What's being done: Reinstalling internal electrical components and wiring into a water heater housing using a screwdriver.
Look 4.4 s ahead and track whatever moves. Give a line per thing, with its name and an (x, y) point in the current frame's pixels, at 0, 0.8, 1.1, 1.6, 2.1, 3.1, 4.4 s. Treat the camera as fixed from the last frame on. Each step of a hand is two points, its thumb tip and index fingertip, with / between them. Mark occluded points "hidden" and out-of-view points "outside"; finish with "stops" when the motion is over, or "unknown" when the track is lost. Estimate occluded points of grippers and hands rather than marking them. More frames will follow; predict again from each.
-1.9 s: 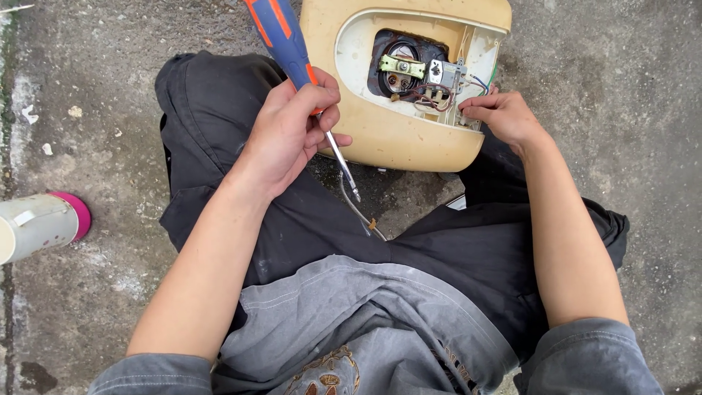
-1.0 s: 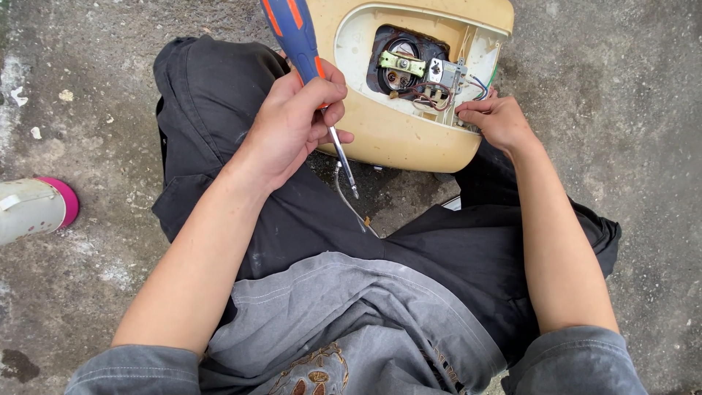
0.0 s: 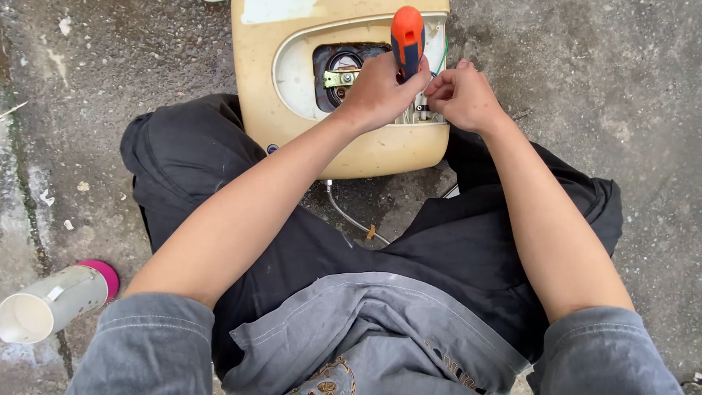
orange and blue screwdriver: (409, 57) (426, 74) (420, 50) (427, 62) (433, 67) (458, 84) (463, 83)
left hand: (424, 70)/(417, 84) (430, 87)/(418, 96) (434, 70)/(431, 74) (436, 79)/(421, 95) (433, 88)/(419, 93) (441, 98)/(441, 83) (471, 105)/(471, 71)
right hand: (435, 106)/(431, 99) (434, 101)/(436, 93) (436, 105)/(432, 101) (434, 97)/(433, 93) (434, 95)/(428, 83) (469, 92)/(474, 44) (470, 90)/(497, 90)

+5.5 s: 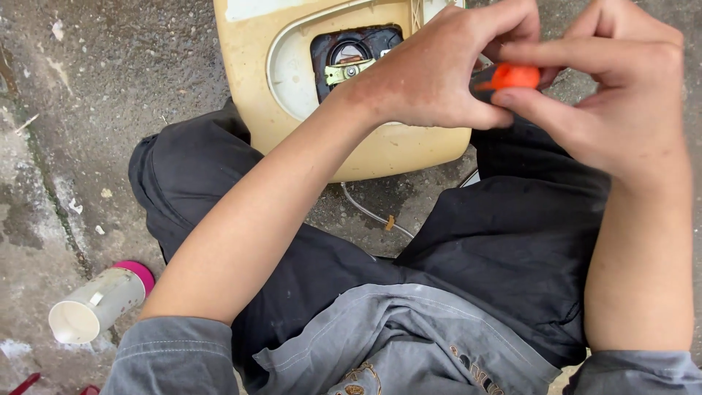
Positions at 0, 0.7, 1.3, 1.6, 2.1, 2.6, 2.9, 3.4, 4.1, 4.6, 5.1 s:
orange and blue screwdriver: (507, 79) (501, 84) (510, 81) (514, 76) (524, 73) (517, 79) (515, 85) (522, 85) (527, 101) (526, 89) (526, 78)
left hand: (504, 117)/(519, 64) (503, 109)/(508, 74) (512, 109)/(534, 63) (528, 117)/(531, 58) (519, 113)/(518, 60) (508, 121)/(514, 59) (506, 118)/(514, 75) (508, 109)/(515, 66) (511, 119)/(511, 90) (520, 112)/(503, 83) (498, 121)/(504, 72)
right hand: (501, 95)/(516, 50) (482, 100)/(534, 64) (524, 102)/(518, 50) (490, 87)/(553, 65) (486, 77)/(545, 63) (507, 85)/(554, 64) (522, 104)/(532, 50) (527, 104)/(547, 47) (533, 119)/(542, 65) (511, 102)/(570, 64) (513, 60)/(585, 62)

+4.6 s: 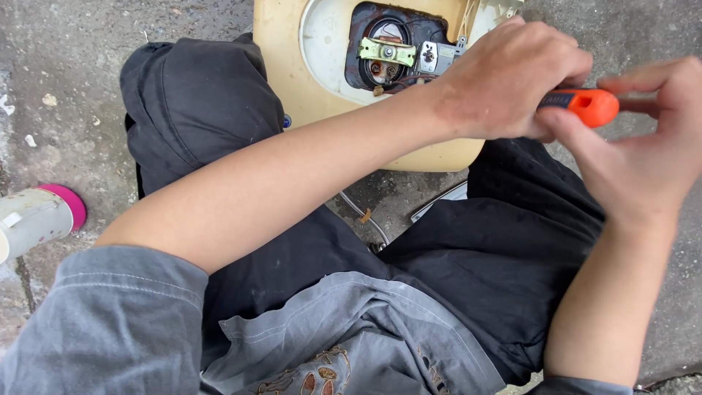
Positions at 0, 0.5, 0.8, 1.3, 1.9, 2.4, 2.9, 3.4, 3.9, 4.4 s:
orange and blue screwdriver: (570, 105) (572, 95) (555, 101) (549, 100) (560, 117) (557, 121) (535, 92) (548, 86) (547, 63) (477, 73)
left hand: (561, 126)/(556, 93) (536, 131)/(564, 81) (531, 125)/(556, 102) (531, 114)/(550, 84) (531, 124)/(558, 97) (528, 126)/(539, 117) (495, 121)/(533, 85) (517, 113)/(520, 101) (534, 96)/(525, 83) (487, 74)/(485, 46)
right hand: (546, 116)/(617, 89) (555, 76)/(626, 92) (577, 123)/(601, 70) (539, 105)/(601, 60) (563, 123)/(604, 88) (649, 71)/(604, 81) (552, 94)/(544, 89) (473, 107)/(463, 103) (583, 86)/(571, 95) (515, 276)/(517, 273)

